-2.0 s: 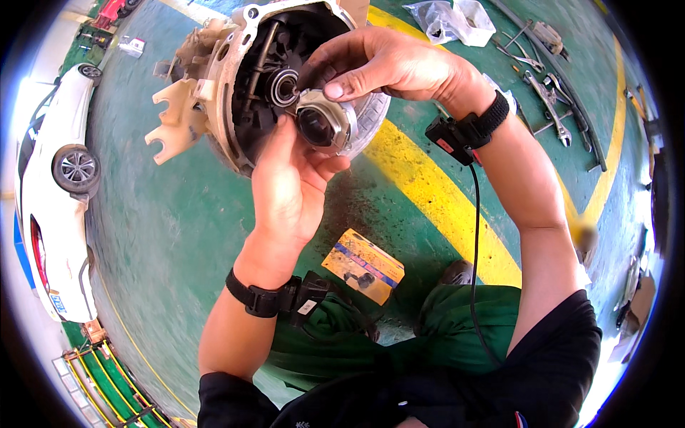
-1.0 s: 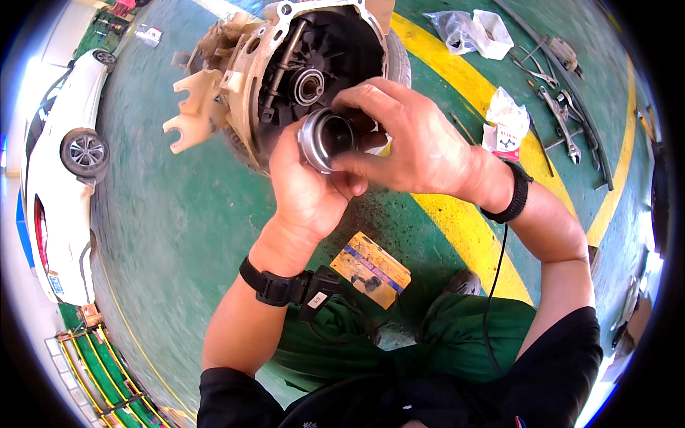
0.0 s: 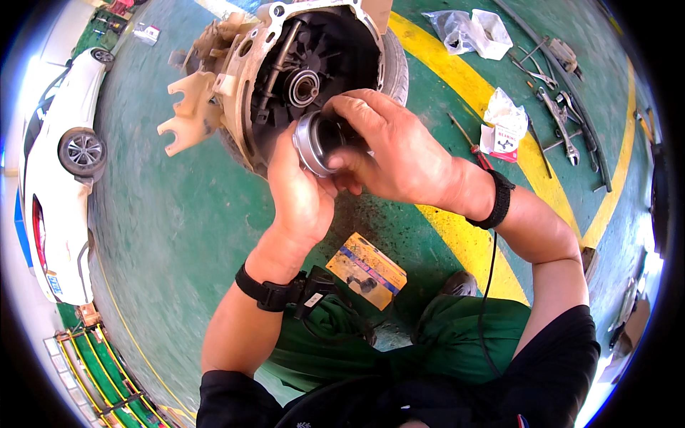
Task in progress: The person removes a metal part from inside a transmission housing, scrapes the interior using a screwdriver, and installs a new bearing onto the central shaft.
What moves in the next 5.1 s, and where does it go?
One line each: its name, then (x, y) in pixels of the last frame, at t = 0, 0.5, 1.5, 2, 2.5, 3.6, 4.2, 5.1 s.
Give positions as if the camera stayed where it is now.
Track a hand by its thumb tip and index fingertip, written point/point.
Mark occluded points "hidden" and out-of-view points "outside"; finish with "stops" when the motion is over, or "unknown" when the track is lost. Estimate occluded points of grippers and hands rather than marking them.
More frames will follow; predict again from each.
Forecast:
shiny silver release bearing: (319, 143) (318, 147) (344, 158) (340, 131) (335, 121) (313, 86) (312, 88) (338, 90)
left hand: (288, 123)/(334, 121) (291, 125)/(335, 128) (323, 124)/(379, 135) (306, 116)/(348, 117) (299, 119)/(349, 118) (383, 273)/(364, 254) (375, 273)/(358, 251) (379, 221)/(350, 211)
right hand: (337, 159)/(334, 103) (338, 163)/(322, 115) (352, 128)/(337, 115) (347, 111)/(338, 104) (356, 118)/(329, 104) (305, 108)/(334, 59) (302, 107)/(331, 63) (327, 108)/(350, 88)

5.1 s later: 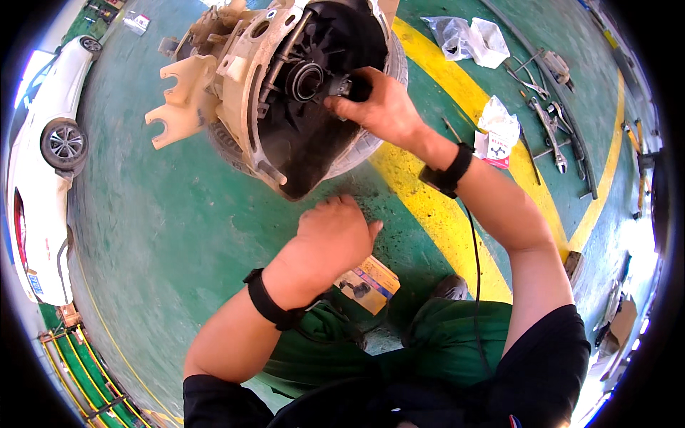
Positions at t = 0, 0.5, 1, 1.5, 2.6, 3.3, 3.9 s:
shiny silver release bearing: (347, 88) (357, 138) (366, 142) (359, 154) (499, 150) stops
left hand: (378, 226)/(347, 215) (389, 153)/(343, 109) (380, 151)/(353, 117) (357, 157)/(357, 144) (420, 185)/(412, 171) (383, 270)/(373, 248) (376, 280)/(365, 257)
right hand: (330, 106)/(352, 86) (369, 131)/(341, 124) (396, 144)/(339, 118) (370, 155)/(327, 129) (501, 148)/(494, 138) (409, 89)/(411, 75) (289, 109)/(313, 61)

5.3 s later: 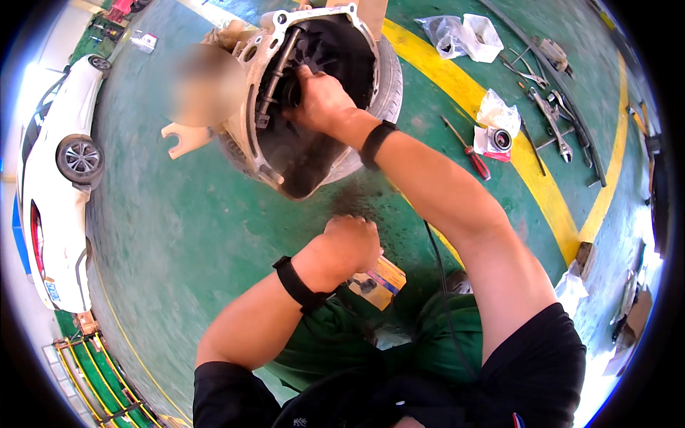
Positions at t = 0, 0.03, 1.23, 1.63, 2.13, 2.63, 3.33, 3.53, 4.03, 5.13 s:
dark worn release bearing with clip: (291, 90) (292, 90) hidden (302, 95) (302, 95) (306, 97) stops
left hand: (376, 253)/(361, 238) (376, 252)/(361, 238) (399, 118)/(372, 122) (395, 109)/(369, 114) (311, 92)/(319, 116) (272, 93)/(303, 95) (291, 93)/(302, 92) (284, 94)/(308, 89) (291, 92)/(306, 89) (286, 108)/(307, 95)
right hand: (288, 114)/(304, 78) (289, 114)/(305, 78) (342, 1)/(340, 12) (335, 4)/(323, 14) (343, 31)/(344, 50) (358, 22)/(361, 48) (364, 25)/(367, 32) (368, 27)/(368, 32) (368, 17)/(379, 39) (374, 13)/(383, 31)

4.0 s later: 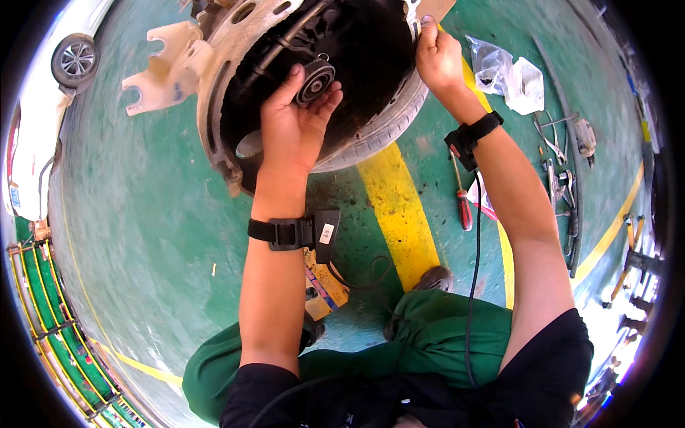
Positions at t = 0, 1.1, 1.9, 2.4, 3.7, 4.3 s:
dark worn release bearing with clip: (315, 82) (316, 78) (318, 82) (320, 83) (409, 142) (402, 156)
left hand: (295, 67)/(314, 69) (283, 82)/(314, 74) (297, 80)/(321, 73) (341, 67)/(335, 67) (421, 151)/(415, 139) (412, 167)/(406, 148)
right hand: (423, 15)/(422, 43) (432, 14)/(431, 36) (431, 17)/(426, 40) (430, 23)/(428, 50) (407, 39)/(398, 39) (411, 42)/(402, 42)

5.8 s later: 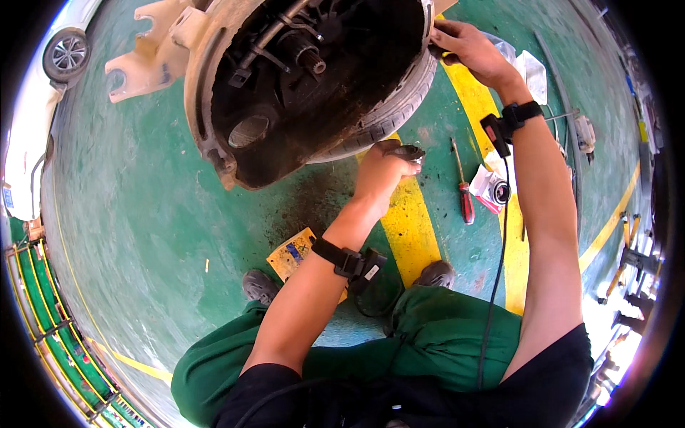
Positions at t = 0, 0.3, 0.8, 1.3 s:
dark worn release bearing with clip: (405, 153) (402, 154) (409, 148) (436, 152)
left hand: (413, 165)/(407, 148) (411, 169)/(401, 145) (418, 173)/(408, 135) (433, 177)/(437, 118)
right hand: (429, 37)/(424, 36) (392, 29)/(390, 16) (461, 25)/(456, 37) (471, 152)/(454, 147)

